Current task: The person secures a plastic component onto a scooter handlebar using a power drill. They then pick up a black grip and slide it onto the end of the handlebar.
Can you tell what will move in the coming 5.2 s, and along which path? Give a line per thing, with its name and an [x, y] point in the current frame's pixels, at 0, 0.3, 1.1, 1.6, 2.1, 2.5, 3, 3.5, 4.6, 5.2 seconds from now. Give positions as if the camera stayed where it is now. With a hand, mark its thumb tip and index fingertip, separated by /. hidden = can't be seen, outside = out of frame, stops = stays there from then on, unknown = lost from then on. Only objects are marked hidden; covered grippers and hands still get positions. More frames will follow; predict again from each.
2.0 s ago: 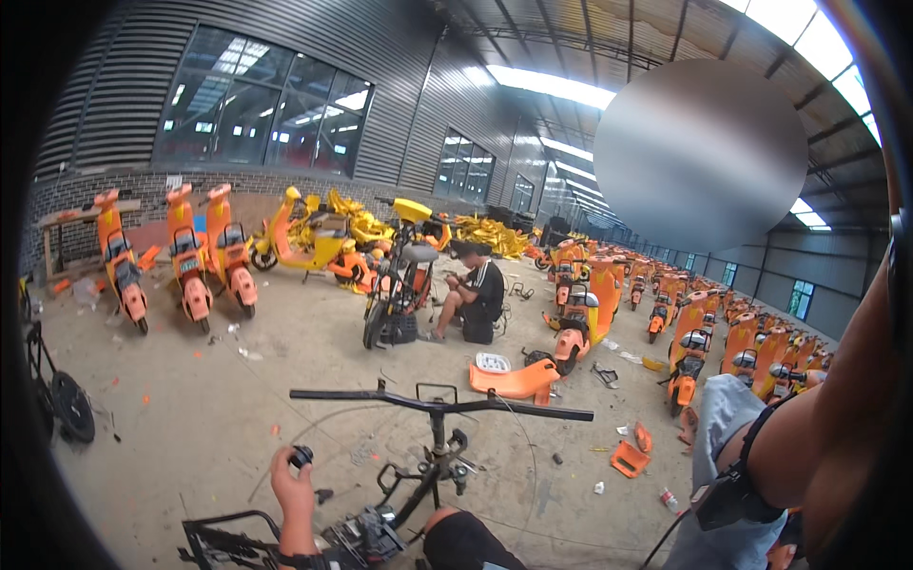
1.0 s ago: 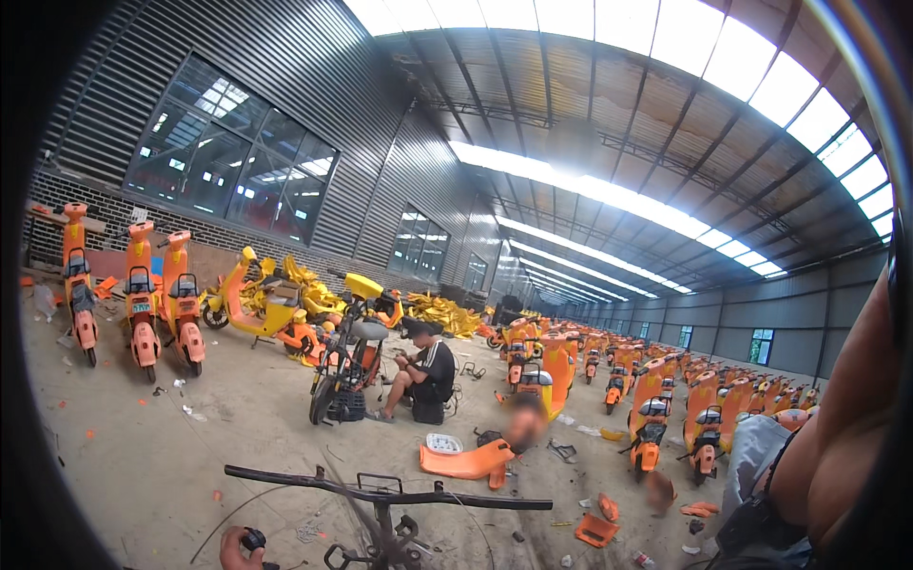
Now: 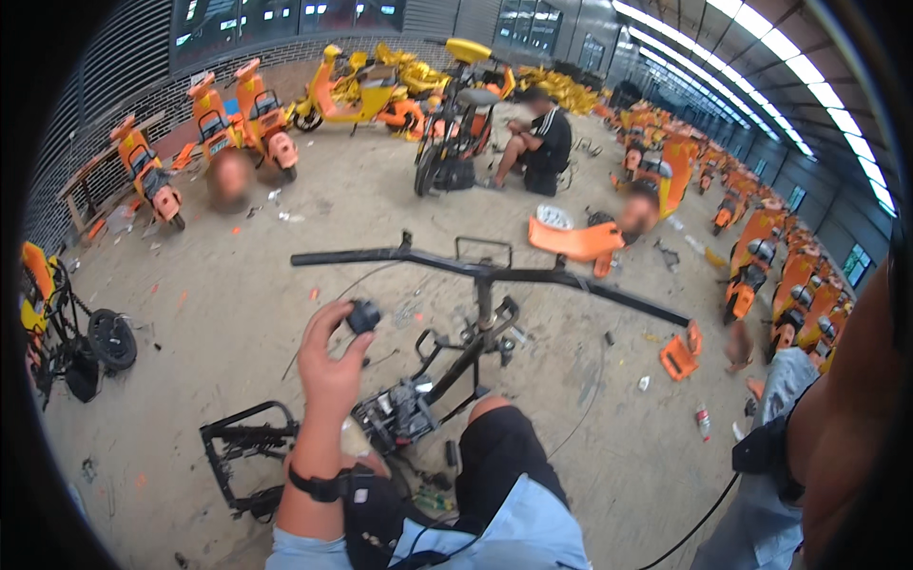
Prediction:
round black plastic component: [362, 316] [372, 322] [392, 352] [385, 354] [379, 358] [338, 356] [286, 352] [271, 350] [283, 352] [270, 369]
black scooter handlebar: [485, 272] [485, 272] [485, 272] [474, 272] [411, 252] stops
left hand: [363, 340]/[347, 309] [373, 343]/[353, 312] [389, 358]/[380, 343] [383, 361]/[373, 343] [375, 365]/[367, 348] [344, 353]/[342, 339] [257, 367]/[274, 339] [268, 373]/[261, 343] [254, 368]/[274, 341] [245, 379]/[271, 354]
right hand: [817, 232]/[834, 185] [595, 257]/[585, 174] [468, 323]/[459, 303] [542, 362]/[566, 292] [455, 465]/[426, 417] [304, 403]/[287, 364] [308, 348]/[287, 313] [290, 353]/[274, 331] [288, 344]/[271, 320] [283, 367]/[286, 347]

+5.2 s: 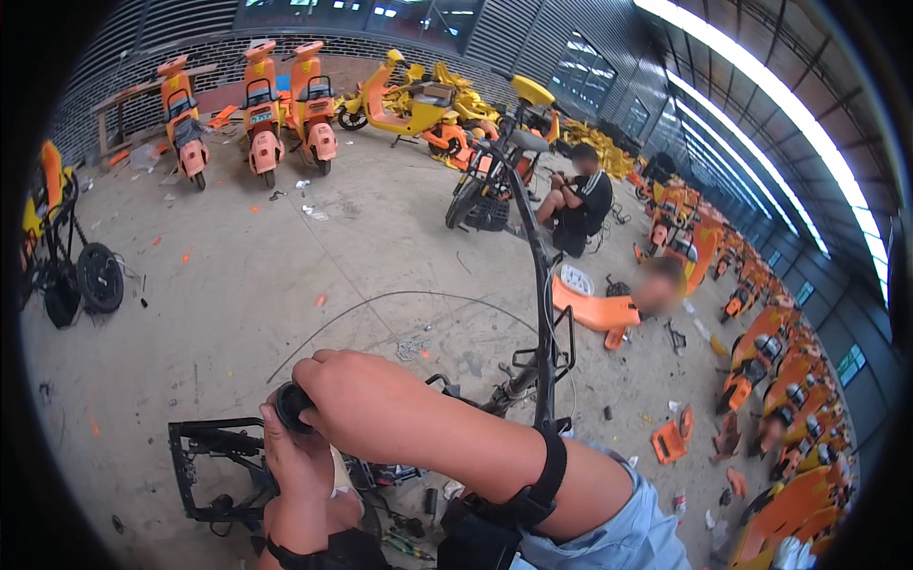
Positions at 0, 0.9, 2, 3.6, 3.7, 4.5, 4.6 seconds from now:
left hand: [257, 404]/[293, 382] [261, 423]/[288, 376] [286, 433]/[285, 375] [322, 432]/[284, 383] [322, 432]/[282, 383] [340, 437]/[278, 416] [339, 437]/[278, 421]

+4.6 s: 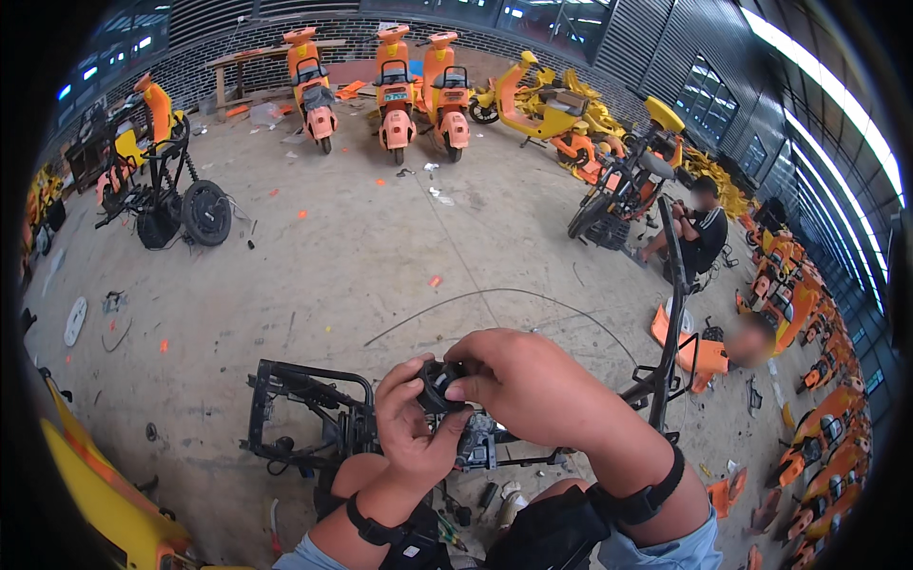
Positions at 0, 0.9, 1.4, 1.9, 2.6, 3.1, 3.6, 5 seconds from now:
round black plastic component: [441, 386] [445, 376] [451, 374] [443, 378] [448, 382] [455, 359] [436, 372] [425, 378]
left hand: [468, 411]/[419, 384] [479, 418]/[402, 369] [444, 401]/[432, 353] [461, 411]/[419, 373] [459, 406]/[439, 399] [444, 381]/[429, 351] [391, 369]/[427, 353] [378, 370]/[415, 351]
right hand: [459, 391]/[460, 361] [460, 386]/[463, 357] [469, 387]/[465, 351] [457, 383]/[467, 358] [450, 353]/[491, 381] [475, 316]/[504, 344] [460, 387]/[456, 359] [449, 399]/[443, 356]

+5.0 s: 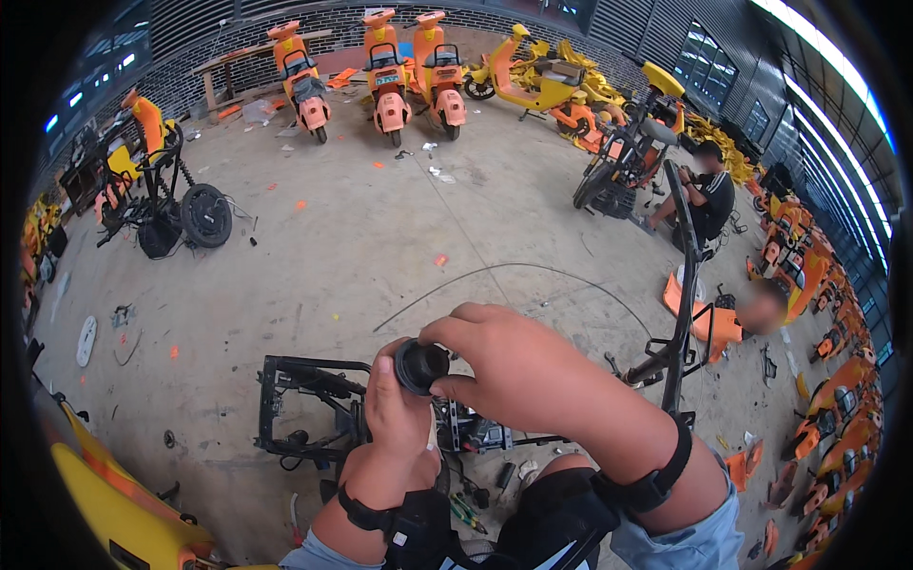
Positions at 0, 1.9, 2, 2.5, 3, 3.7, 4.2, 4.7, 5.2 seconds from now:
round black plastic component: [421, 365] [425, 401] [423, 400] [420, 387] stops
left hand: [372, 359]/[411, 336] [469, 422]/[408, 362] [468, 417]/[407, 361] [461, 398]/[409, 349] [461, 398]/[412, 347] [453, 390]/[403, 341] [447, 381]/[407, 342] stops
right hand: [445, 386]/[436, 341] [444, 395]/[416, 385] [441, 384]/[418, 374] [434, 396]/[417, 361] [434, 398]/[425, 357] [421, 398]/[421, 350] [421, 397]/[420, 343] [423, 401]/[421, 350] [419, 403]/[416, 355]

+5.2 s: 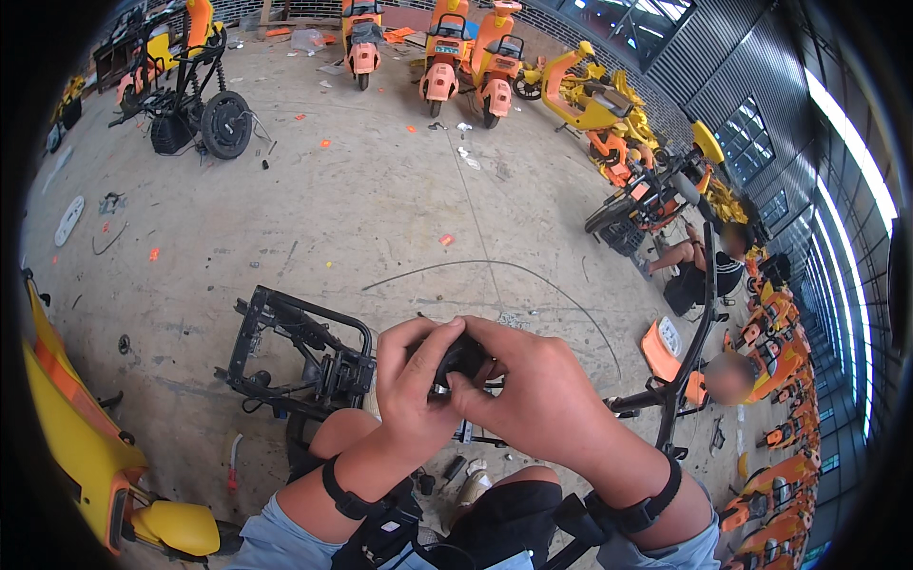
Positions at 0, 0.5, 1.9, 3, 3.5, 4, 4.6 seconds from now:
round black plastic component: [459, 362] [458, 364] [461, 365] [440, 359] [440, 353] stops
left hand: [473, 367]/[458, 322] [462, 373]/[456, 327] [464, 374]/[455, 333] [464, 367]/[437, 328] [470, 374]/[426, 322] [457, 369]/[425, 327] [448, 366]/[422, 332]
right hand: [460, 384]/[465, 332] [458, 385]/[462, 342] [457, 390]/[459, 339] [487, 357]/[473, 327] [501, 341]/[494, 322] [460, 391]/[450, 308] [456, 386]/[449, 324]

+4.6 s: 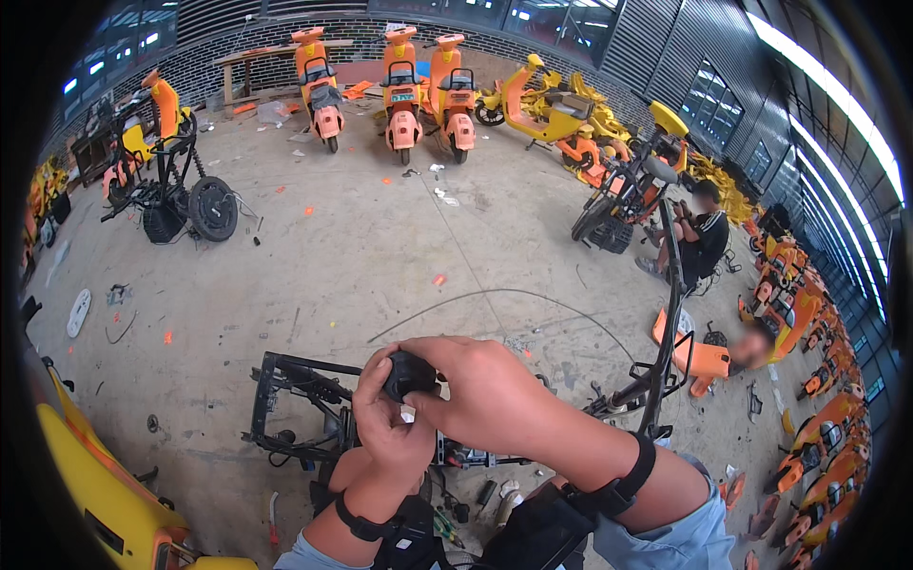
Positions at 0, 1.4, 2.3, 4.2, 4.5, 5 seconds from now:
round black plastic component: [409, 376] [404, 356] [416, 345] [470, 390] [425, 361] [406, 362]
left hand: [424, 390]/[387, 363] [418, 376]/[379, 332] [386, 363]/[417, 336] [432, 378]/[456, 364] [387, 353]/[430, 341] [377, 358]/[412, 338]
right hand: [422, 403]/[408, 353] [425, 379]/[433, 346] [432, 370]/[447, 342] [471, 409]/[492, 381] [440, 381]/[464, 355] [430, 388]/[445, 357]

